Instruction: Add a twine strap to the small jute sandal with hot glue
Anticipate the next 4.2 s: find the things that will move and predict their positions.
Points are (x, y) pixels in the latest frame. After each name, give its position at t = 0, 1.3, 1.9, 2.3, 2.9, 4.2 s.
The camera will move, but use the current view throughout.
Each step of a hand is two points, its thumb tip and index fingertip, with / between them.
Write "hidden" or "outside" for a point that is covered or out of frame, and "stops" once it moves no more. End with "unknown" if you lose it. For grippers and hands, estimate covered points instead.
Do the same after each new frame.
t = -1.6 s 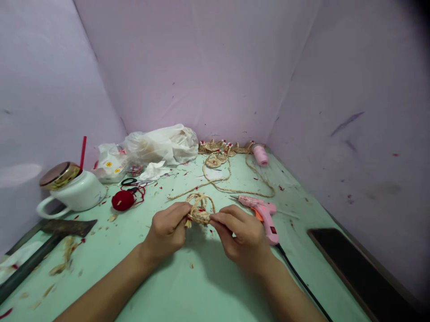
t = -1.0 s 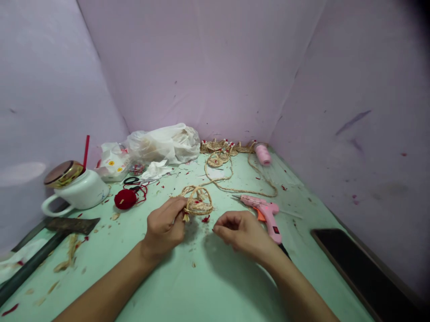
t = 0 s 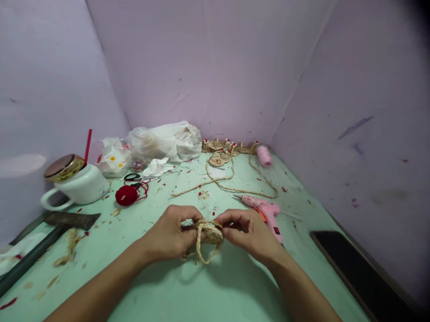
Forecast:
small jute sandal: (207, 238) (206, 235) (203, 228) (205, 237) (199, 229) (199, 223)
left hand: (206, 232)/(205, 234) (210, 226)/(203, 228) (205, 218)/(197, 214) (211, 227)/(204, 223) (202, 220)/(196, 215) (199, 216)/(193, 209)
right hand: (220, 235)/(212, 232) (214, 228)/(217, 225) (217, 223)/(218, 220) (215, 224)/(217, 225) (218, 228)/(217, 228) (267, 219)/(273, 232)

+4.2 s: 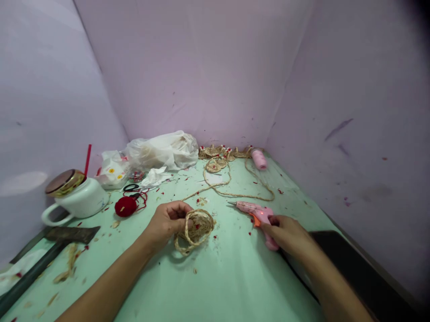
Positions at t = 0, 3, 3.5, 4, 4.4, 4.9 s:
pink hot glue gun: (261, 217) hidden (270, 237) (269, 237) (268, 239) (264, 242)

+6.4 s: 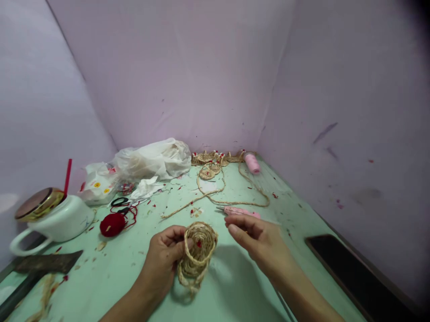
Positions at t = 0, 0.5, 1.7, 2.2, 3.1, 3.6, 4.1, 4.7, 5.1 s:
small jute sandal: (198, 253) (184, 281) hidden (205, 275) (202, 264) (201, 261) (200, 262) (203, 262) (205, 266)
left hand: (197, 242)/(192, 239) (182, 259)/(190, 250) unknown
right hand: (231, 225)/(226, 222) (228, 240)/(223, 240) (227, 306)/(212, 272) (218, 262)/(218, 254) (201, 251)/(206, 257) (201, 244)/(204, 247) (197, 244)/(202, 246) (204, 244)/(207, 247) (206, 246)/(205, 249)

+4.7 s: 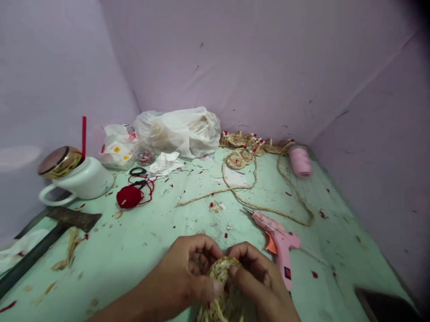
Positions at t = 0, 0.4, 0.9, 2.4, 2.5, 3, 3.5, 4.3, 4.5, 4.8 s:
small jute sandal: (224, 292) (226, 298) (228, 298) (204, 267) (198, 259) (195, 283) (212, 286) (220, 286) (218, 287) (216, 294)
crumpled white tissue: (166, 163) (166, 163) (166, 163) (170, 159) (173, 162) (185, 240) (184, 255) (183, 292) (182, 296) (181, 305)
left hand: (223, 293)/(220, 266) (224, 291)/(220, 274) (228, 294)/(221, 276) (159, 156)/(167, 149) (164, 167)/(171, 164) (189, 241)/(190, 251) unknown
right hand: (228, 266)/(229, 268) (232, 274)/(226, 266) (230, 275)/(227, 273) (220, 264)/(217, 273) (217, 269)/(212, 274) (209, 287)/(211, 268) (208, 279)/(212, 269) (213, 283)/(215, 256) (213, 287)/(214, 255) (204, 295)/(205, 268)

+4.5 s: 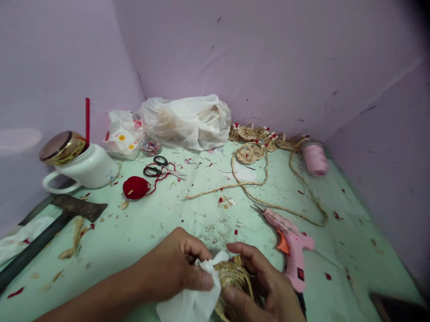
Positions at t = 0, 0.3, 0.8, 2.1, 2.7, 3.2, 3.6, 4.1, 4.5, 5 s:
small jute sandal: (233, 286) (231, 293) (233, 294) (227, 289) (222, 296) (237, 289) (230, 299) (220, 315) (236, 302) (240, 285)
crumpled white tissue: (195, 293) (193, 304) (198, 302) (204, 281) (209, 279) (213, 254) (211, 248) (221, 270) (223, 275) (182, 209)
left hand: (220, 293)/(216, 283) (213, 298)/(205, 289) (209, 279)/(180, 276) (212, 296)/(227, 269) (218, 269)/(213, 282) (214, 276)/(224, 232) (196, 230)/(198, 242) (220, 284)/(223, 239) (211, 264)/(217, 270) (181, 206)/(180, 206)
right hand: (228, 287)/(227, 252) (218, 294)/(217, 265) (221, 281)/(225, 274) (223, 284)/(218, 260) (215, 288)/(207, 271) (230, 265)/(229, 250) (225, 289)/(218, 263) (219, 299)/(218, 284) (228, 273)/(226, 251) (236, 263)/(235, 242)

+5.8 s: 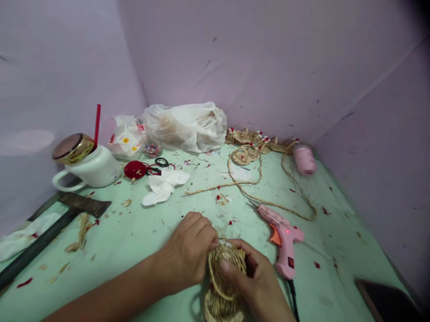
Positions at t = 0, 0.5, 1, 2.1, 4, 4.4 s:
small jute sandal: (225, 282) (225, 282) (223, 288) (196, 280) (215, 275) (213, 275)
left hand: (210, 242)/(214, 252) (208, 233)/(208, 239) (203, 226)/(202, 235) (202, 240)/(205, 244) (207, 272)/(211, 272) (204, 288)/(212, 261)
right hand: (221, 262)/(221, 251) (222, 261)/(221, 260) (216, 274)/(215, 268) (247, 253)/(240, 249) (232, 279)/(223, 285) (238, 280)/(237, 247)

